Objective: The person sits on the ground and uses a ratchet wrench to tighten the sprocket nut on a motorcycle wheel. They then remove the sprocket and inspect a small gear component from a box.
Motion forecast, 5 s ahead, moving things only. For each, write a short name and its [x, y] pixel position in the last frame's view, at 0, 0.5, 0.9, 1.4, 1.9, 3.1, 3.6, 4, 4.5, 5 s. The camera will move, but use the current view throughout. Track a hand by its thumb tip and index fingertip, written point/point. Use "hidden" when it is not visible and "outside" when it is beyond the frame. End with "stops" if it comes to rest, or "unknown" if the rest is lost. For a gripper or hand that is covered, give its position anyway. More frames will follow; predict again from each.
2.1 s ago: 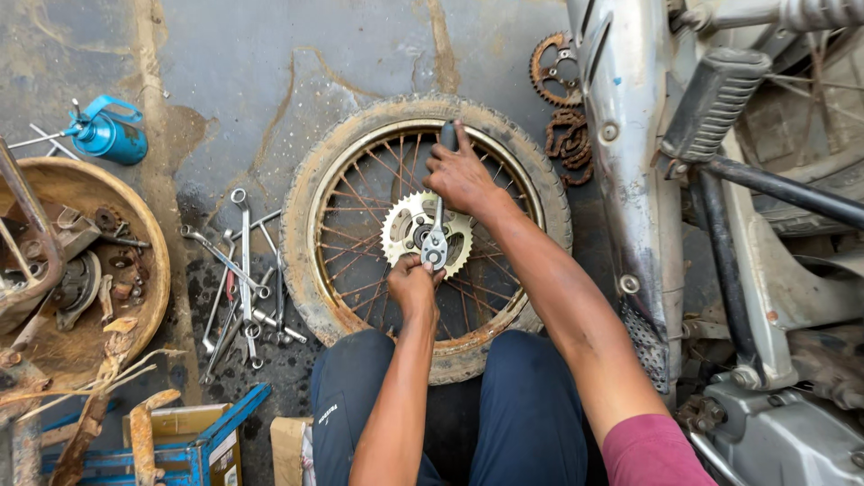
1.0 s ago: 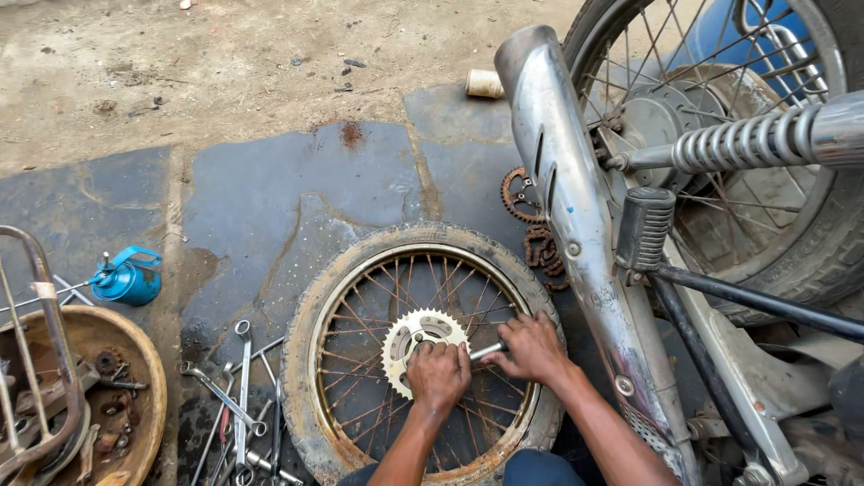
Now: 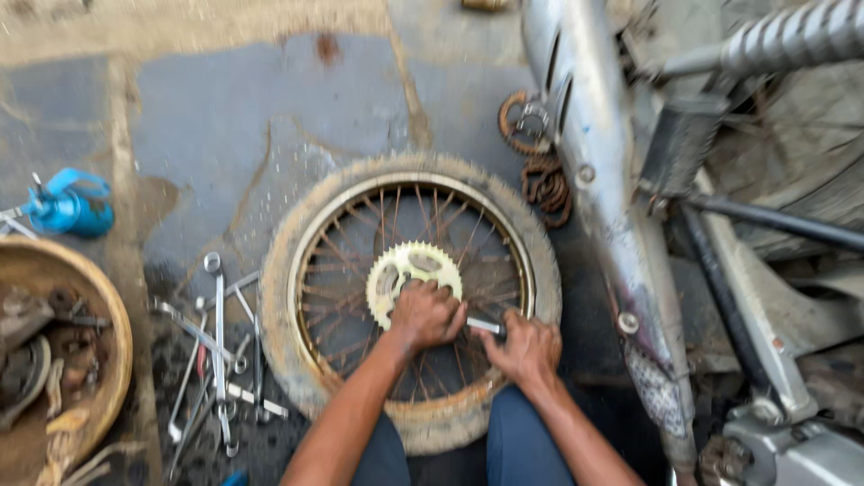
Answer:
ratchet wrench with dark grip: [491, 328] [490, 287] [473, 260] [472, 258] [476, 265] [502, 298] [498, 322] [493, 298] [449, 259] [442, 249]
left hand: [464, 306]/[448, 310] [437, 284]/[433, 291] [422, 284]/[424, 281] [428, 298]/[425, 293] [442, 273]/[440, 283] [473, 286]/[461, 294] [475, 315]/[455, 309] [434, 324]/[442, 286] [390, 291]/[389, 272] [397, 305]/[393, 289]
right hand: [477, 331]/[507, 324] [477, 268]/[506, 270] [477, 235]/[493, 246] [470, 231]/[487, 242] [477, 233]/[484, 243] [489, 303]/[514, 293] [485, 327]/[510, 316] [470, 316]/[509, 303] [437, 283]/[468, 251] [438, 278]/[450, 236]

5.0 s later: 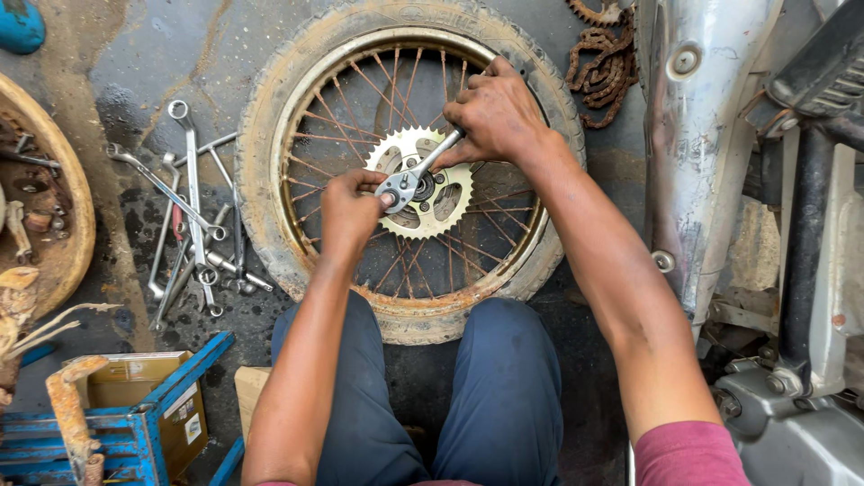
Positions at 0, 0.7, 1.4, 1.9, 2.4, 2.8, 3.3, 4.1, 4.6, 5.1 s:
ratchet wrench with dark grip: [450, 140] [452, 135] [472, 151] [467, 191] [468, 144] [454, 111] [444, 101] [437, 81] [434, 88] [445, 62]
left hand: [387, 200]/[385, 181] [436, 164]/[402, 164] [437, 175]/[420, 165] [432, 204]/[411, 183] [433, 146]/[410, 166] [422, 102]/[416, 135] [422, 110]/[423, 137] [443, 109]/[418, 116] stops
right hand: [439, 176]/[462, 125] [450, 149]/[467, 117] [463, 157]/[482, 139] [458, 198]/[480, 190] [448, 128]/[486, 133] [467, 75]/[480, 86] [448, 69]/[457, 65] [430, 54]/[440, 54] [414, 38]/[433, 57] outside

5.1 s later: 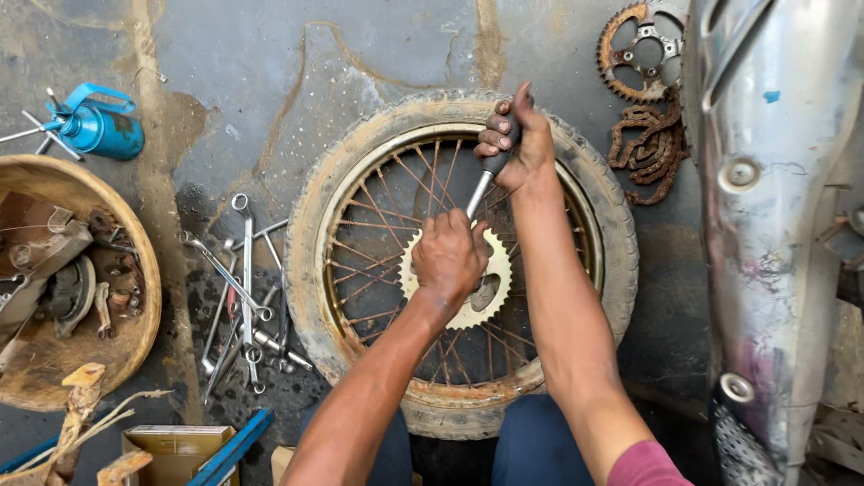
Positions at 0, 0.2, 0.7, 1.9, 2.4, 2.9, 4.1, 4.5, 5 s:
ratchet wrench with dark grip: [485, 180] [499, 183] [514, 186] [532, 199] [489, 184] [491, 183] [545, 214] [552, 216] [557, 226]
left hand: [485, 225]/[461, 228] [497, 234]/[473, 236] [508, 236]/[483, 234] [509, 245]/[486, 235] [472, 227]/[457, 233] [484, 212]/[468, 219] [540, 262]/[518, 262] [533, 263]/[512, 257] [527, 270]/[510, 269]
right hand: [529, 81]/[508, 105] [540, 87]/[525, 116] [546, 103]/[537, 121] [612, 124]/[592, 141] [531, 80]/[518, 104] [538, 69]/[520, 93] [572, 106]/[565, 130] [595, 119]/[592, 139] [618, 131]/[610, 154]

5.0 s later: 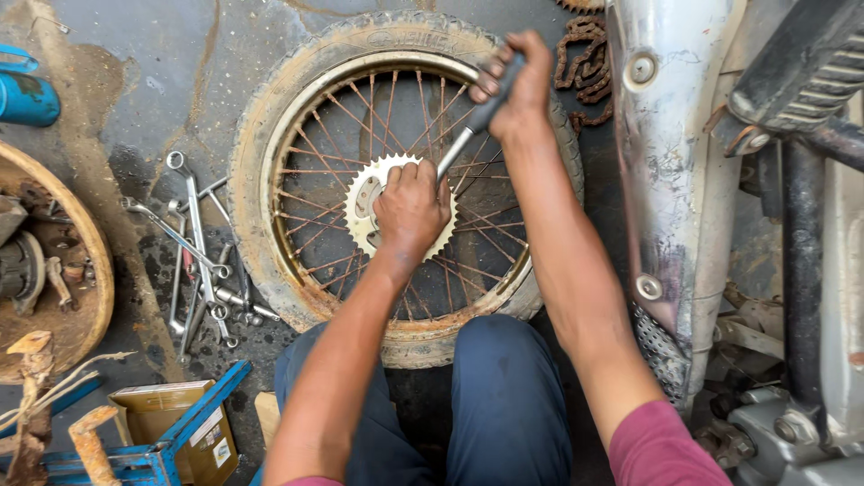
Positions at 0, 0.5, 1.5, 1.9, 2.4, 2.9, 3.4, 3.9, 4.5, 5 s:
ratchet wrench with dark grip: [467, 132] [462, 140] [466, 146] [484, 173] [470, 163] [471, 159] [458, 142] [451, 141] [474, 150] [493, 183]
left hand: [445, 180]/[429, 181] [444, 184]/[427, 187] [445, 190]/[426, 193] [417, 181]/[427, 183] [403, 220]/[401, 209] [413, 221]/[410, 209] [424, 201]/[421, 186] [422, 174]/[415, 193] [440, 175]/[425, 191] [457, 194]/[431, 213]
right hand: [514, 24]/[510, 50] [502, 28]/[502, 56] [509, 38]/[509, 63] [563, 99]/[554, 117] [531, 65]/[526, 87] [532, 52]/[528, 76] [495, 16]/[494, 42] [478, 24]/[481, 45] [523, 52]/[523, 71] [574, 115]/[563, 132]

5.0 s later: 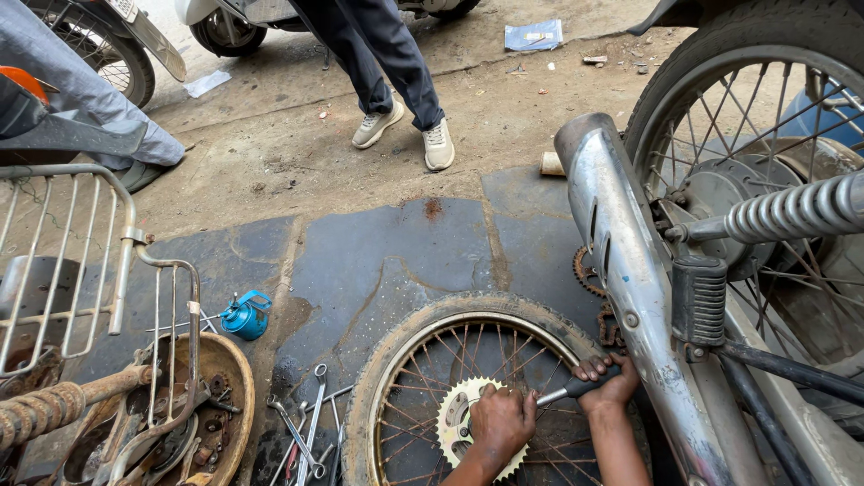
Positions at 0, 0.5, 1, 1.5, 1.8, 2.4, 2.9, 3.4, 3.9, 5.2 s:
ratchet wrench with dark grip: [562, 393] [566, 404] [573, 403] [580, 423] [576, 424] [507, 374] [480, 380] [471, 362] [487, 371] [477, 360]
left hand: [534, 394]/[514, 412] [540, 400]/[517, 421] [543, 401]/[519, 411] [546, 415]/[526, 416] [541, 415]/[524, 416] [443, 409]/[445, 395] [432, 429]/[432, 413] [457, 398]/[448, 399] [475, 416]/[461, 410] [470, 397]/[459, 402]
right hand: [615, 350]/[610, 361] [629, 374]/[625, 383] [640, 377]/[632, 388] [662, 412]/[650, 421] [655, 412]/[642, 418] [559, 319]/[557, 333] [512, 318]/[512, 328] [478, 294]/[482, 308] [506, 308]/[509, 318] [482, 297]/[486, 308]

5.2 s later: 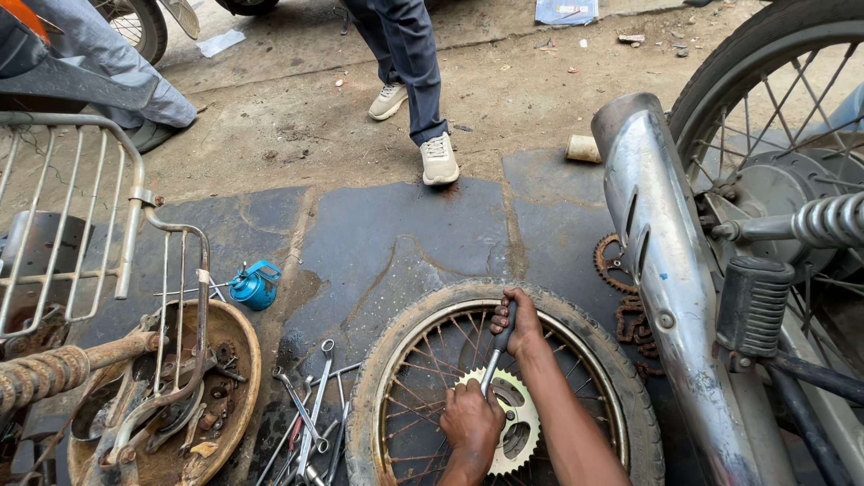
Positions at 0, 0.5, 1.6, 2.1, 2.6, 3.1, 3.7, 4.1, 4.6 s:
ratchet wrench with dark grip: [497, 354] [509, 351] [487, 355] [445, 375] [493, 442] [507, 440] [508, 427] [504, 412] [521, 411]
left hand: [488, 392]/[476, 396] [508, 387]/[494, 386] [481, 391]/[470, 395] [440, 442]/[416, 403] outside/[366, 478] [377, 465]/[383, 455] [401, 466]/[402, 451] [474, 456]/[468, 437] [472, 430]/[472, 419]
right hand: [506, 288]/[509, 300] [522, 284]/[523, 298] [510, 288]/[495, 305] [441, 347]/[438, 357] [509, 413]/[498, 420] [528, 411]/[509, 419] [527, 402]/[512, 412] [505, 389]/[495, 391] [515, 394]/[519, 394]

